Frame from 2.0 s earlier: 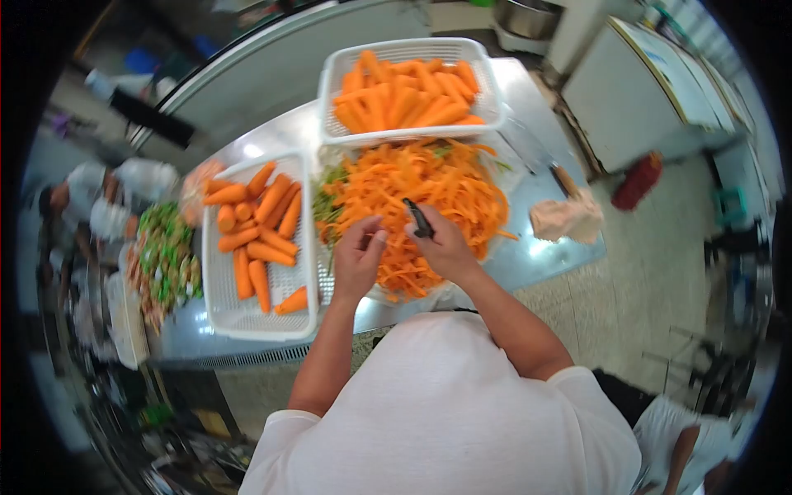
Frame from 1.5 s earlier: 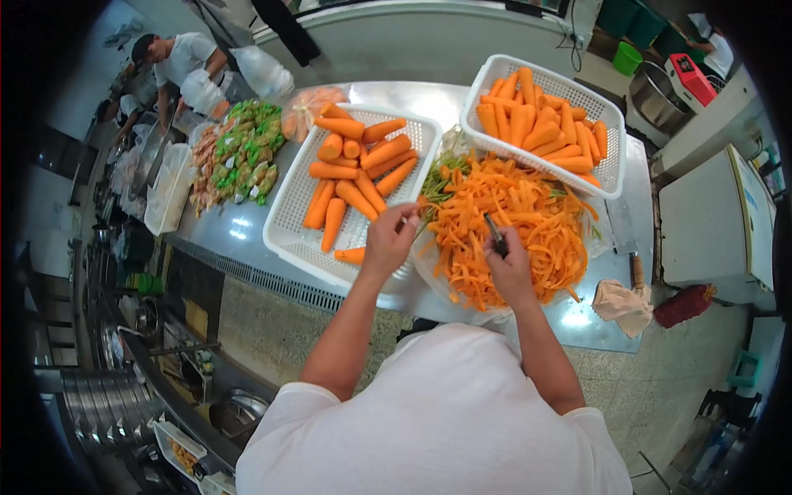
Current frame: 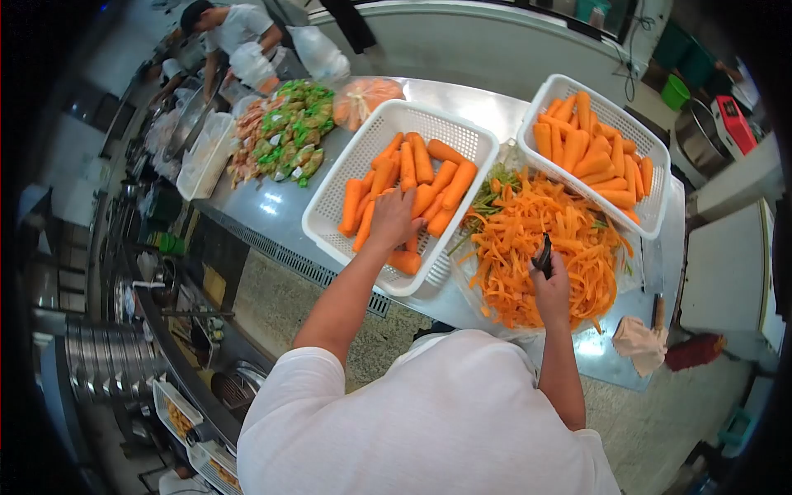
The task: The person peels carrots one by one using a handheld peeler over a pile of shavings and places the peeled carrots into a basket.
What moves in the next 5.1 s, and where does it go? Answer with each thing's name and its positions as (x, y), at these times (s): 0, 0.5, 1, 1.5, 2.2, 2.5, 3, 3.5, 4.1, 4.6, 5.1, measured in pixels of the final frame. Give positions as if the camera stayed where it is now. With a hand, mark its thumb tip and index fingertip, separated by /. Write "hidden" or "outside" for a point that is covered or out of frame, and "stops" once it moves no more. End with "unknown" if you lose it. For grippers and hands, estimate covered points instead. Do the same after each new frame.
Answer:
black handheld peeler: (544, 256) (559, 260) (542, 259) (557, 239) (545, 242) (549, 237) (553, 236) (548, 238) (561, 246) (578, 263) (554, 275)
thick tapered carrot: (421, 202) (426, 227) (503, 257) (514, 265) (513, 263) (513, 264) (515, 260) (515, 258) (508, 264) (527, 203) (522, 241)
left hand: (423, 218)/(412, 190) (419, 209)/(434, 200) (521, 243)/(515, 225) (531, 248)/(526, 233) (529, 244)/(524, 244) (527, 238)/(526, 245) (526, 231)/(530, 238) (525, 230)/(530, 239) (518, 231)/(527, 247) (526, 183)/(519, 168) (519, 208)/(533, 220)
right hand: (531, 263)/(535, 257) (549, 270)/(554, 256) (550, 239)/(557, 254) (560, 227)/(569, 244) (547, 222)/(557, 242) (555, 217)/(564, 238) (554, 218)/(563, 238) (549, 219)/(557, 238) (563, 222)/(568, 246) (591, 247)/(583, 267) (556, 253)/(572, 265)

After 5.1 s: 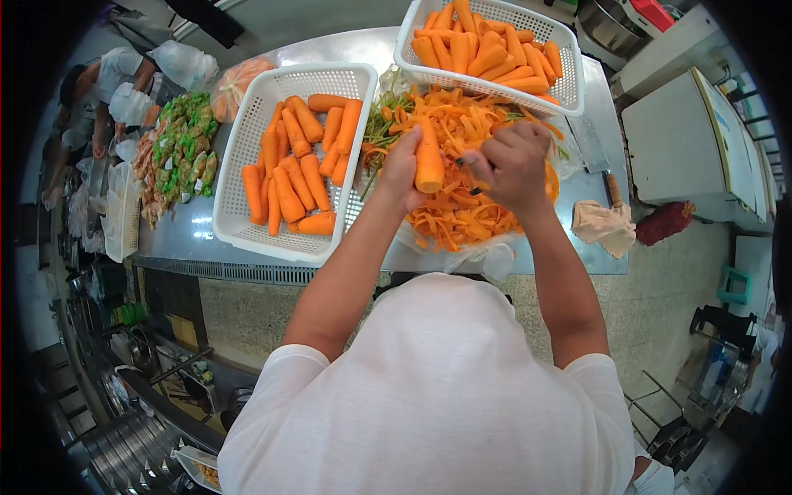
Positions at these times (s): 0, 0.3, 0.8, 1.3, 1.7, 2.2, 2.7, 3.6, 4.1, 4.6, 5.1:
black handheld peeler: (471, 177) (476, 123) (466, 124) (467, 140) (469, 139) (472, 137) (482, 127) (483, 125) (480, 128) (478, 152) (484, 140)
thick tapered carrot: (428, 156) (437, 178) (433, 170) (434, 174) (439, 173) (427, 179) (422, 177) (427, 174) (430, 169) (430, 169) (423, 166)
left hand: (412, 123)/(433, 131) (438, 151)/(452, 149) (425, 136)/(443, 131) (432, 138)/(453, 133) (435, 132)/(450, 126) (430, 149)/(451, 146) (425, 147)/(449, 146) (429, 140)/(452, 140) (433, 141)/(450, 137) (432, 137)/(449, 132) (422, 136)/(444, 141)
right hand: (464, 152)/(489, 160) (462, 111)/(488, 119) (453, 112)/(478, 115) (450, 125)/(476, 130) (436, 146)/(466, 144) (459, 121)/(486, 127) (472, 106)/(495, 117) (477, 101)/(495, 114) (472, 106)/(494, 122) (463, 133)/(490, 141) (469, 126)/(490, 138)

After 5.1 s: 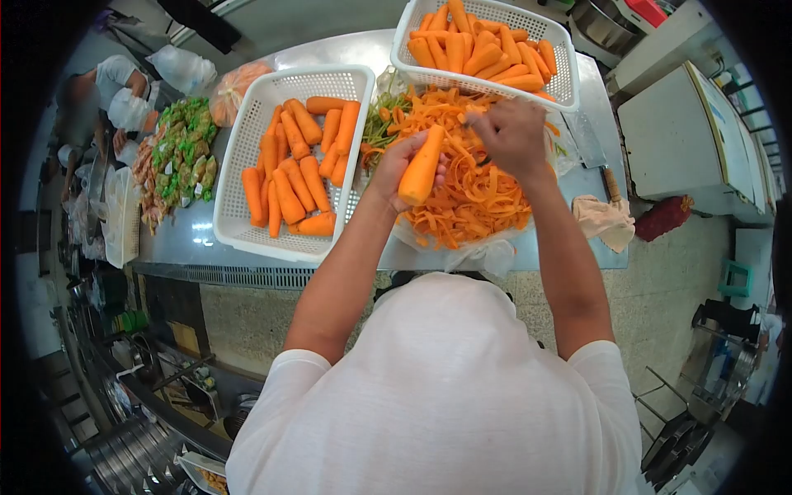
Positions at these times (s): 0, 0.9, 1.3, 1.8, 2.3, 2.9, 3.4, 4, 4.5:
black handheld peeler: (481, 136) (477, 172) (509, 176) (490, 184) (465, 156) (471, 146) stops
thick tapered carrot: (422, 166) (425, 184) (448, 55) (438, 24) stops
long thick carrot: (346, 127) (346, 127) (346, 127) (348, 125) (435, 185) (447, 186) stops
left hand: (420, 135)/(442, 139) (427, 148)/(445, 153) (437, 53)/(433, 52) (351, 120)/(338, 115) (435, 158)/(441, 153) (443, 157)/(454, 164) (453, 162)/(461, 164) (446, 157)/(445, 151) (448, 156)/(448, 155)
right hand: (466, 122)/(487, 134) (468, 145)/(486, 161) (509, 149)/(519, 173) (490, 155)/(503, 181) (459, 130)/(477, 146) (467, 123)/(486, 144) (471, 127)/(484, 147) (467, 122)/(479, 145) (468, 118)/(480, 143)

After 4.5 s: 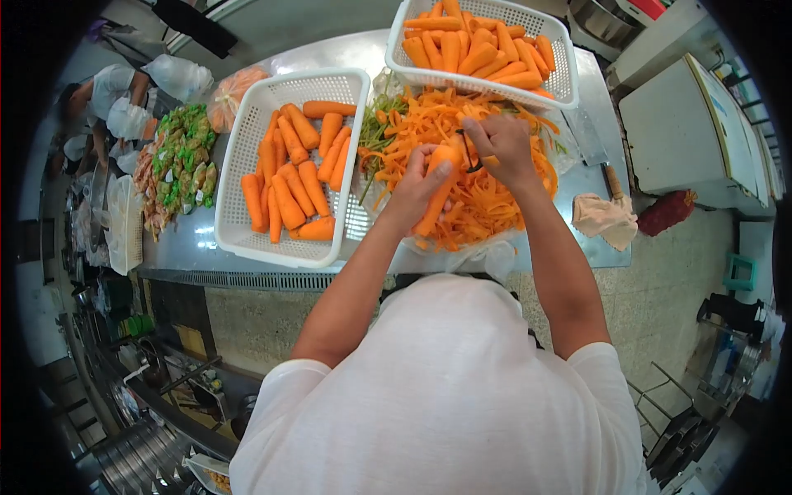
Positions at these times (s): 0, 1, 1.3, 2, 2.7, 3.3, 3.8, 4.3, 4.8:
black handheld peeler: (470, 150) (488, 146) (504, 154) (456, 179) (476, 115) (441, 179) (433, 174) (434, 187) (434, 179)
long thick carrot: (439, 188) (432, 191) (440, 124) (436, 159) (425, 152) (425, 145) (427, 144) (421, 156) (431, 152)
left hand: (444, 160)/(445, 158) (426, 151)/(446, 155) (428, 113)/(413, 99) (417, 128)/(443, 136) (420, 125)/(442, 128) (417, 117)/(434, 106) (424, 113)/(449, 113) (426, 124)/(448, 129) (423, 124)/(441, 113)
right hand: (464, 120)/(477, 145) (477, 124)/(495, 153) (495, 130)/(507, 159) (434, 154)/(460, 154) (463, 100)/(486, 107) (423, 151)/(451, 148) (413, 161)/(442, 153) (416, 172)/(440, 161) (420, 161)/(447, 155)

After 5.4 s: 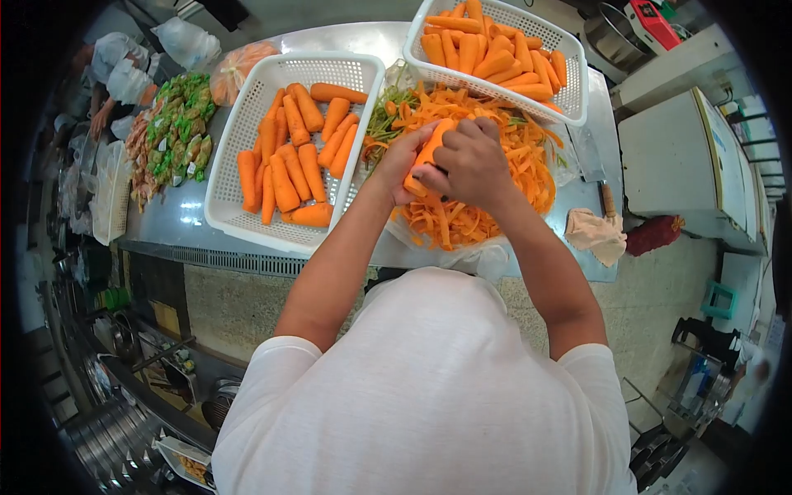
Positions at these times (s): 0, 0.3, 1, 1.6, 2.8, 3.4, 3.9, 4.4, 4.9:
black handheld peeler: (429, 188) (490, 117) (450, 178) hidden (512, 122) (506, 177) (504, 207) (522, 223) (493, 211)
long thick carrot: (429, 155) (431, 165) (428, 154) (428, 166) (417, 160) (425, 164) (472, 131) (509, 24) hidden
slim tapered carrot: (338, 140) (338, 140) (338, 140) (338, 140) (338, 140) (338, 140) (338, 140) (340, 134) (325, 124)
left hand: (426, 128)/(445, 123) (434, 142)/(458, 137) (431, 124)/(449, 120) (430, 130)/(452, 127) (418, 124)/(446, 127) (424, 128)/(445, 137) (473, 98)/(482, 107) (336, 146)/(325, 144) (312, 134)/(330, 137)
right hand: (419, 168)/(445, 163) (476, 102)/(496, 115) (429, 153)/(457, 152) (430, 147)/(453, 145) (508, 99)/(521, 118) (507, 149)/(516, 175) (509, 181)/(513, 204) (531, 197)/(530, 225) (495, 179)/(507, 207)

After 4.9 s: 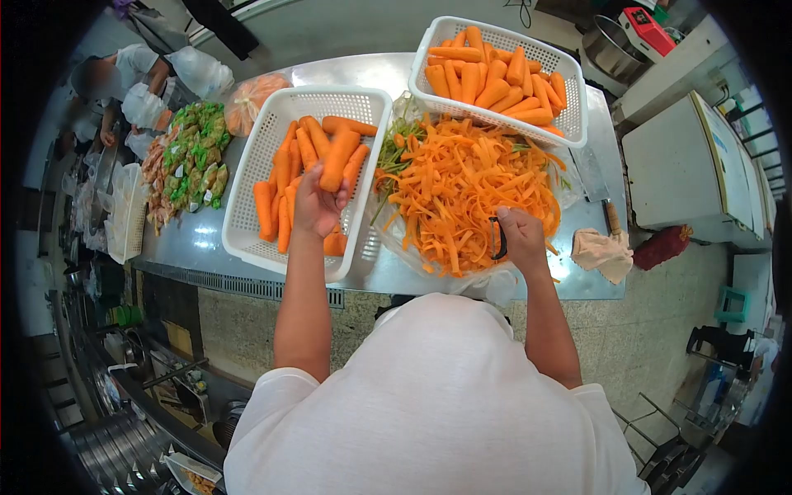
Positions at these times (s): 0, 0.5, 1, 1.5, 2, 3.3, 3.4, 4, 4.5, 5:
black handheld peeler: (499, 238) (498, 223) (491, 191) (484, 190) (482, 190) (480, 186) (496, 174) (522, 185) (499, 209) (469, 230)
slim tapered carrot: (338, 158) (417, 191) (466, 210) (460, 207) (457, 203) (453, 209) (449, 210) (471, 138) (476, 198) (460, 199)
left hand: (325, 167)/(343, 171) (399, 173)/(418, 169) (465, 192)/(470, 183) (458, 186)/(465, 179) (459, 189)/(460, 180) (441, 177)/(461, 183) (435, 179)/(459, 182) (464, 139)/(451, 119) (463, 185)/(463, 184) (459, 168)/(476, 168)
right hand: (500, 207)/(512, 233) (495, 198)/(507, 217) (486, 166)/(500, 183) (481, 165)/(498, 181) (477, 161)/(492, 178) (480, 157)/(498, 171) (486, 154)/(505, 169) (521, 163)/(531, 188) (493, 176)/(502, 193) (458, 205)/(483, 205)

